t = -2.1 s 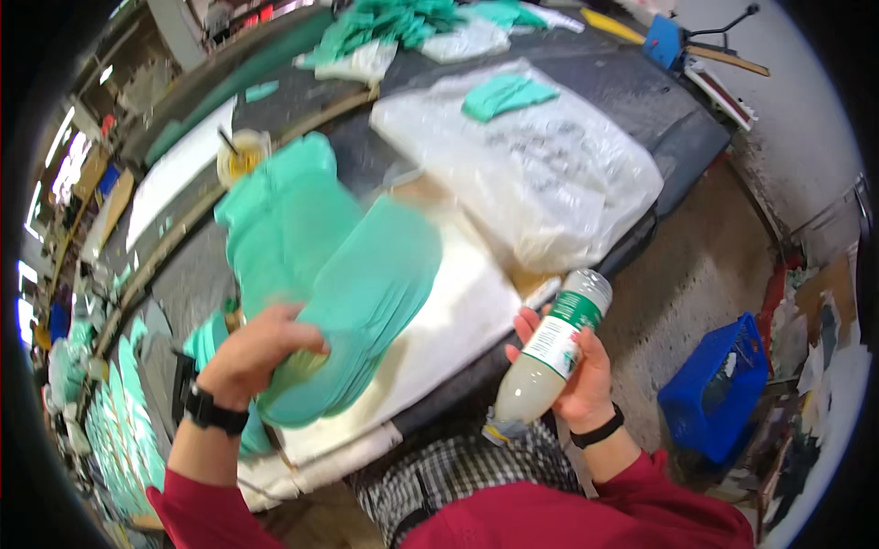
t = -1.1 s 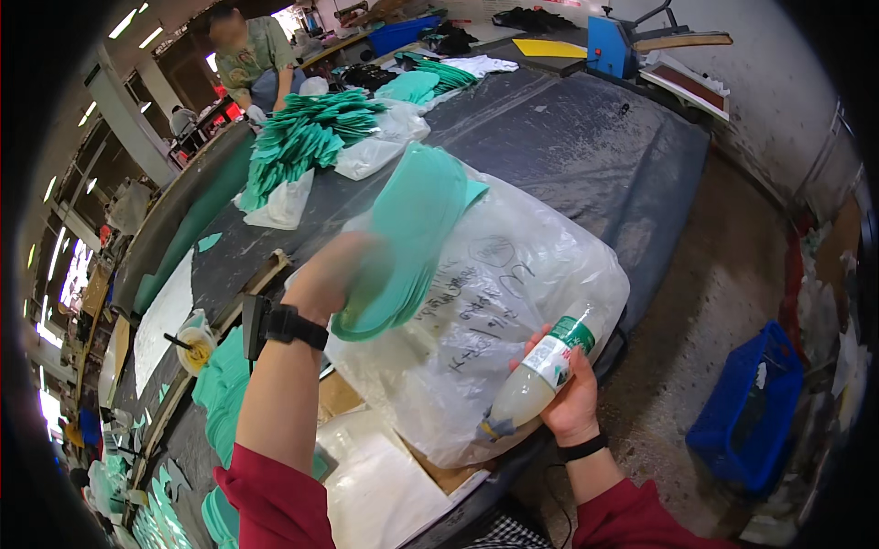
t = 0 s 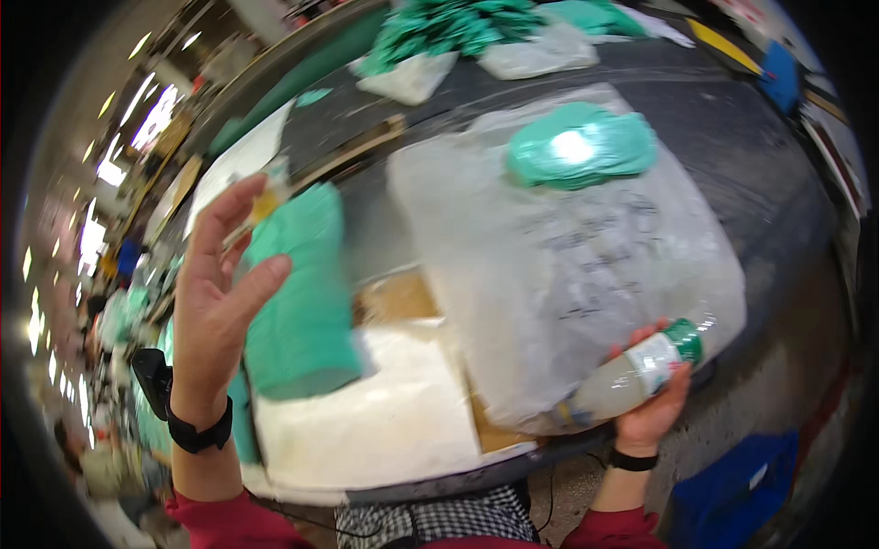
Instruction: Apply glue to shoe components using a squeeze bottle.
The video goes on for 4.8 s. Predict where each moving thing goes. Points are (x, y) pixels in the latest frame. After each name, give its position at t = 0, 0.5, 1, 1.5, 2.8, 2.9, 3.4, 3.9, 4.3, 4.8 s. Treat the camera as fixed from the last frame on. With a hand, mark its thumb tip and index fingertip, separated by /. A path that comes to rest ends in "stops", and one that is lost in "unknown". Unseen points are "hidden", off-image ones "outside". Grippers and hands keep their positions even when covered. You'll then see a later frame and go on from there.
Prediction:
plastic glue bottle with green label: (643, 371) (659, 362) (666, 464) (398, 417) (410, 418) (421, 427) (340, 421) (248, 397) (329, 397) (231, 436)
notched green shoe piece: hidden hidden hidden hidden (376, 381) (382, 394) (387, 404) (368, 414) stops
left hand: (282, 261)/(256, 183) (107, 431)/(98, 416) (219, 416)/(221, 386) (265, 394)/(251, 368) (300, 436)/(268, 404) (304, 448)/(274, 416) (300, 460)/(292, 448) (302, 462)/(292, 448) (298, 461)/(292, 448) (292, 478)/(286, 471)
right hand: (689, 367)/(665, 322) (708, 373)/(683, 308) (687, 527)/(725, 398) (416, 405)/(397, 368) (410, 410)/(415, 371) (420, 419)/(425, 380) (322, 440)/(349, 367) (253, 440)/(242, 391) (325, 413)/(326, 378) (245, 460)/(221, 423)

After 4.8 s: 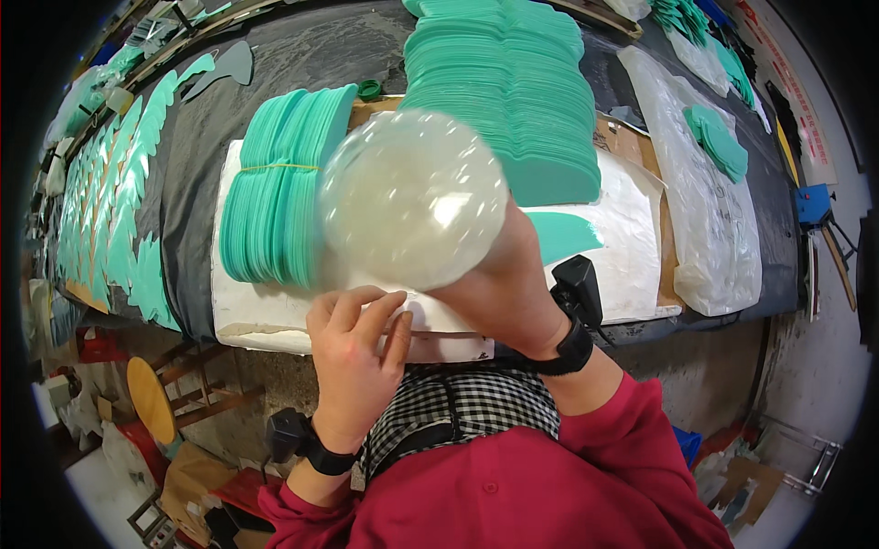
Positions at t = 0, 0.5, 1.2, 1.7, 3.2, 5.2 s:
plastic glue bottle with green label: (412, 202) (678, 217) (466, 105) (564, 148) (693, 275) (632, 267)
notched green shoe piece: (560, 236) (560, 236) (560, 236) (560, 236) (540, 253) (524, 261)
left hand: (401, 316)/(398, 302) (415, 312)/(414, 293) (383, 330)/(377, 314) (424, 291)/(429, 270) (436, 291)/(427, 250) (431, 323)/(458, 299)
right hand: (402, 264)/(422, 165) (652, 223)/(684, 193) (374, 206)/(424, 113) (518, 211)/(561, 137) (708, 285)/(712, 255) (552, 309)/(604, 214)

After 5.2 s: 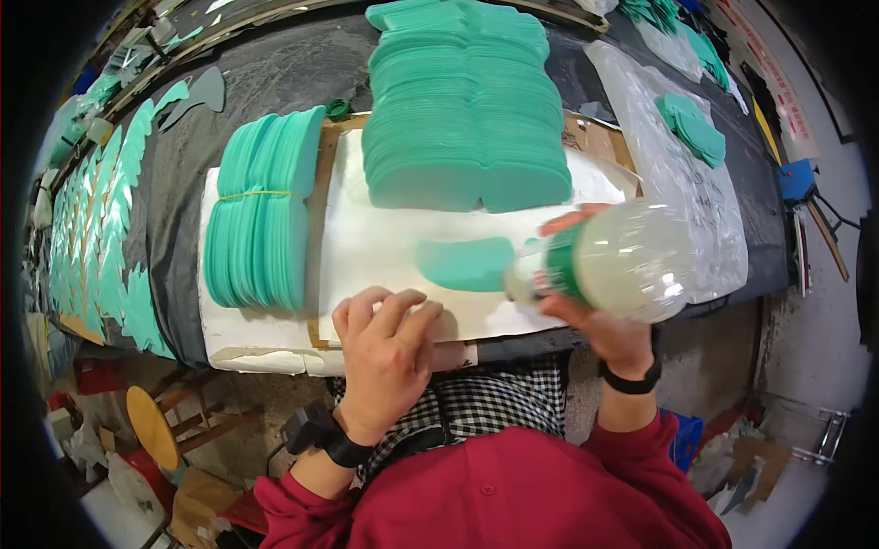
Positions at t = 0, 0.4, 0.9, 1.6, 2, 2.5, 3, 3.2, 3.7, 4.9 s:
plastic glue bottle with green label: (604, 265) (671, 252) (515, 169) (694, 255) (624, 202) (623, 231) (663, 274) (696, 282) (656, 241) (439, 233)
notched green shoe piece: hidden hidden hidden hidden hidden hidden (521, 183) (546, 223) (517, 261) (554, 272)
left hand: (413, 335)/(436, 310) (419, 324)/(443, 295) (421, 345)/(440, 322) (375, 298)/(391, 280) (354, 243)/(365, 226) (404, 195)/(379, 131) (415, 185)/(417, 125) (425, 241)/(425, 175) (466, 276)/(460, 257) (389, 336)/(381, 315)
right hand: (528, 313)/(572, 215) (634, 266)/(665, 226) (440, 246)/(482, 156) (659, 266)/(684, 234) (557, 238)/(590, 182) (660, 234)/(648, 187) (702, 286)/(692, 241) (742, 306)/(729, 250) (602, 263)/(641, 214) (409, 316)/(413, 225)

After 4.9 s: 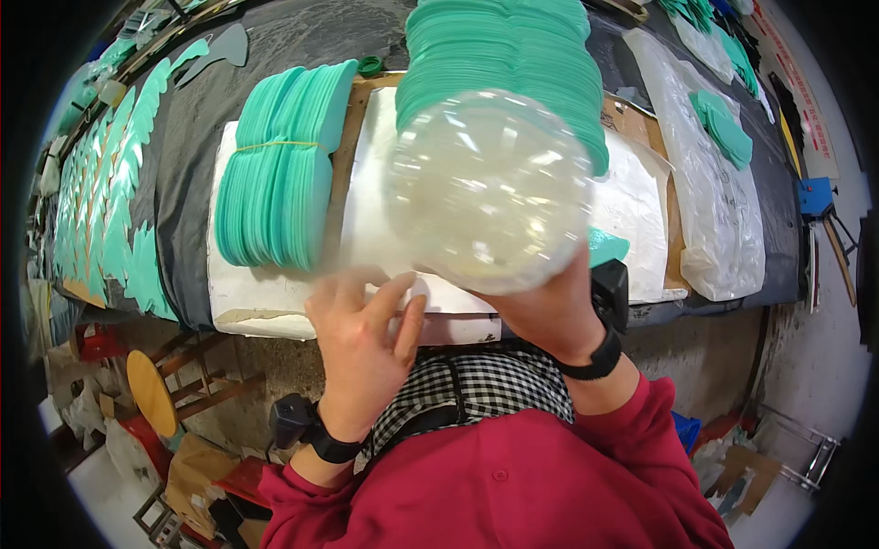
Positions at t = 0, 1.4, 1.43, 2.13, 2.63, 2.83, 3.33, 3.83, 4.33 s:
plastic glue bottle with green label: (489, 192) (635, 234) (606, 229) (685, 257) (692, 266) (707, 281) (717, 261) (722, 274) (726, 273)
notched green shoe piece: (607, 247) (607, 247) (607, 247) (522, 237) (548, 250) (542, 253) (543, 259) (550, 271) (494, 259)
left hand: (416, 302)/(409, 279) (382, 276)/(389, 244) (373, 277)/(380, 244) (409, 236)/(412, 220) (435, 251)/(434, 249) (429, 257)/(419, 249) (433, 281)/(434, 233) (451, 294)/(447, 276) (430, 275)/(458, 261)
right hand: (446, 281)/(463, 180) (549, 278)/(596, 205) (512, 286)/(562, 200) (698, 262)/(715, 224) (710, 274)/(723, 240) (724, 289)/(737, 256) (700, 263)/(745, 228) (714, 279)/(750, 246) (725, 286)/(761, 242)

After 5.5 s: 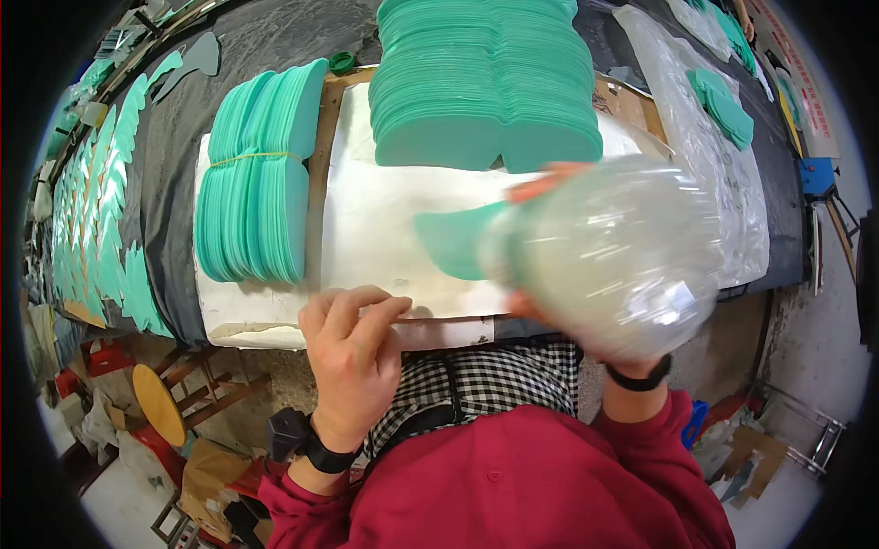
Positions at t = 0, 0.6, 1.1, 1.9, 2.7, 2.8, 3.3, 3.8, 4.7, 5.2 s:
plastic glue bottle with green label: (607, 255) (712, 198) (557, 145) (694, 214) (748, 285) (749, 282) (704, 226) (691, 217) (718, 231) (607, 274)
notched green shoe piece: hidden hidden hidden hidden (536, 210) (544, 220) (526, 238) (518, 241) stops
left hand: (383, 328)/(404, 304) (419, 300)/(448, 271) (399, 323)/(421, 297) (419, 172)/(386, 88) (443, 198)/(430, 137) (458, 225)/(443, 170) (469, 244)/(469, 222) (405, 297)/(413, 272) (425, 300)/(433, 273) (366, 309)/(364, 286)
right hand: (530, 293)/(548, 195) (666, 210)/(698, 170) (455, 244)/(500, 133) (629, 239)/(657, 192) (773, 304)/(780, 262) (781, 310)/(786, 262) (613, 246)/(653, 189) (626, 235)/(663, 176) (675, 240)/(708, 200) (511, 305)/(557, 216)

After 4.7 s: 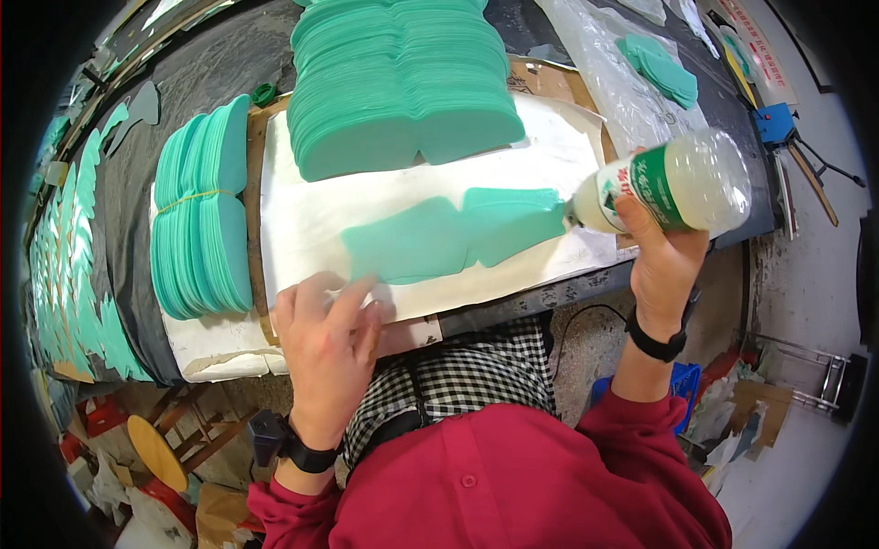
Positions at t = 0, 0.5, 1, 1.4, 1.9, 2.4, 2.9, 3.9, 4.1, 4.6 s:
plastic glue bottle with green label: (659, 187) (527, 254) (467, 230) (654, 228) (485, 169) (667, 213) (697, 226) (360, 232) (464, 311) (642, 204)
notched green shoe piece: (457, 235) (457, 235) (457, 235) (457, 235) (457, 235) (463, 235) (478, 230) (506, 212) stops
left hand: (366, 311)/(368, 283) (312, 328)/(306, 306) (310, 321)/(307, 295) (333, 285)/(336, 269) (331, 278)/(335, 264) (358, 256)/(355, 249) (319, 266)/(326, 250) (308, 335)/(314, 312) (327, 332)/(336, 301) (347, 319)/(365, 289)
right hand: (611, 205)/(643, 157) (434, 302)/(462, 204) (410, 307)/(419, 205) (603, 245)/(650, 184) (434, 247)/(475, 149) (677, 213)/(686, 187) (721, 227)/(724, 201) (358, 285)/(354, 169) (406, 320)/(385, 208) (590, 221)/(628, 160)

